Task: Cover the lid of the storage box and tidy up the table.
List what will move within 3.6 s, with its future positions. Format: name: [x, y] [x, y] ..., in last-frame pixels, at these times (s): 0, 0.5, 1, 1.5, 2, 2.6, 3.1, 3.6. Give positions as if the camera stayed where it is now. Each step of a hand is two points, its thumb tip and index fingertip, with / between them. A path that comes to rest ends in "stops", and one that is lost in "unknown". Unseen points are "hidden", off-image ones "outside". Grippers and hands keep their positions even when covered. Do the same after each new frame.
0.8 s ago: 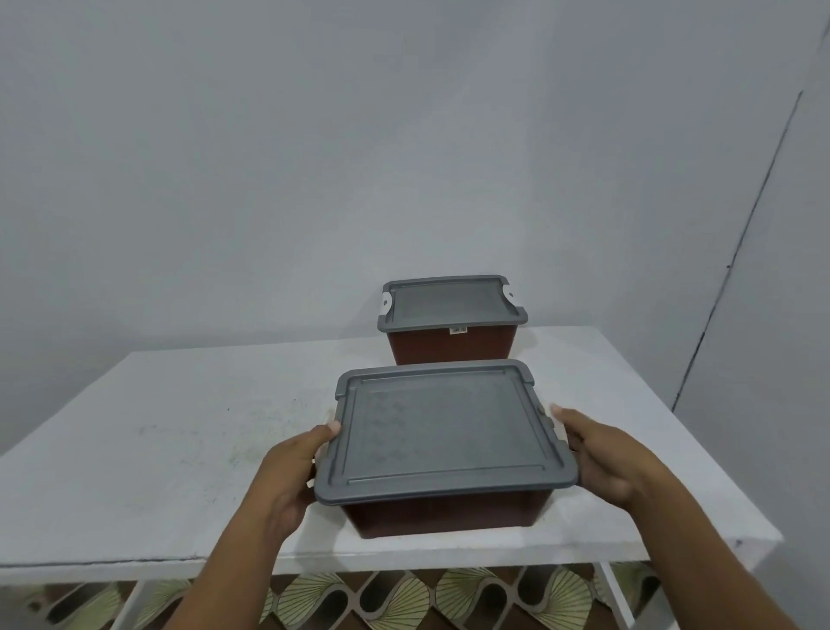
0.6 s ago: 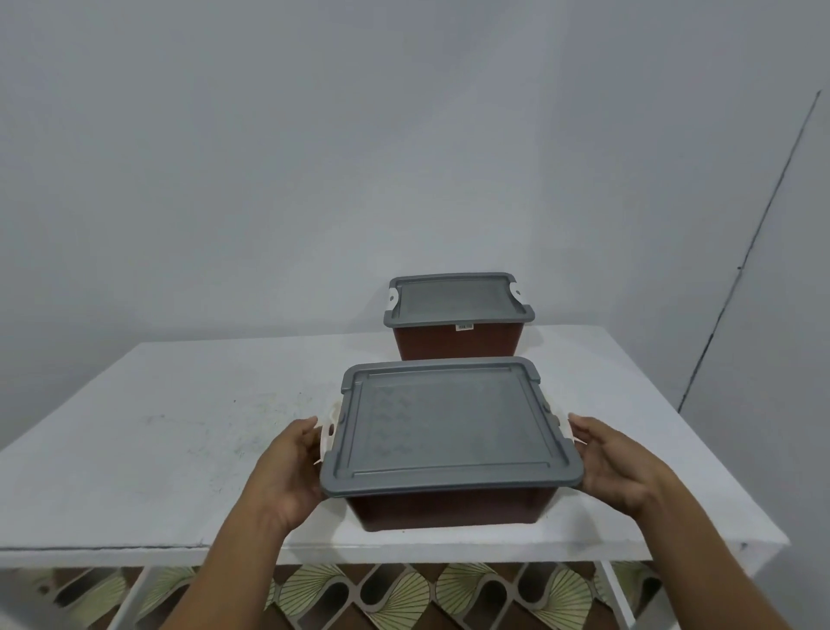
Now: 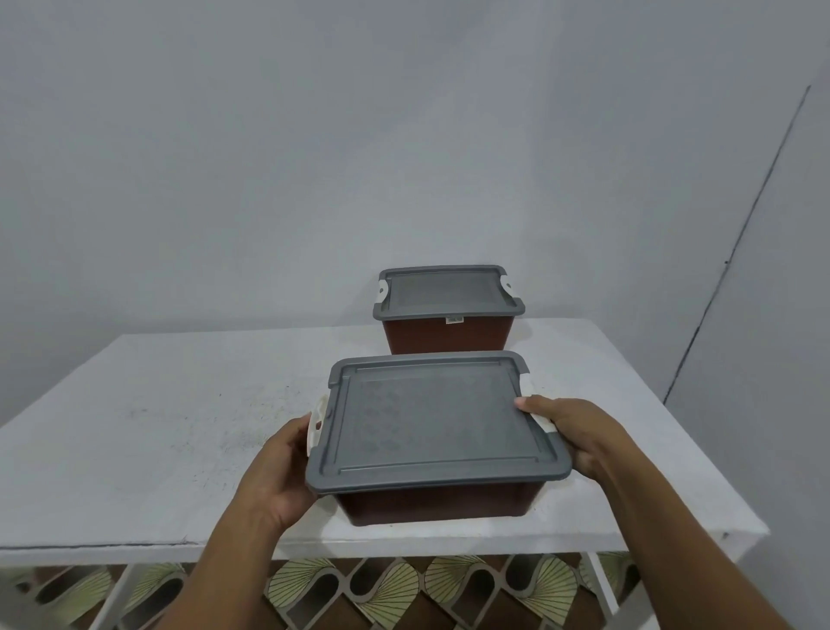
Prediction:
brown storage box with gray lid: [437, 436] [439, 435] [438, 437] [354, 402] [251, 372] [281, 327] [290, 312] [287, 309]
left hand: [325, 419]/[341, 419] [348, 404]/[345, 420] [343, 384]/[350, 402] [268, 352]/[272, 362] [177, 325]/[182, 337] [215, 303]/[221, 316] [232, 293]/[224, 303] [223, 283]/[229, 288]
right hand: [515, 405]/[517, 412] [515, 403]/[520, 412] [515, 377]/[516, 399] [439, 346]/[444, 367] [324, 328]/[344, 350] [347, 296]/[359, 295] [351, 296]/[354, 299] [345, 292]/[349, 290]

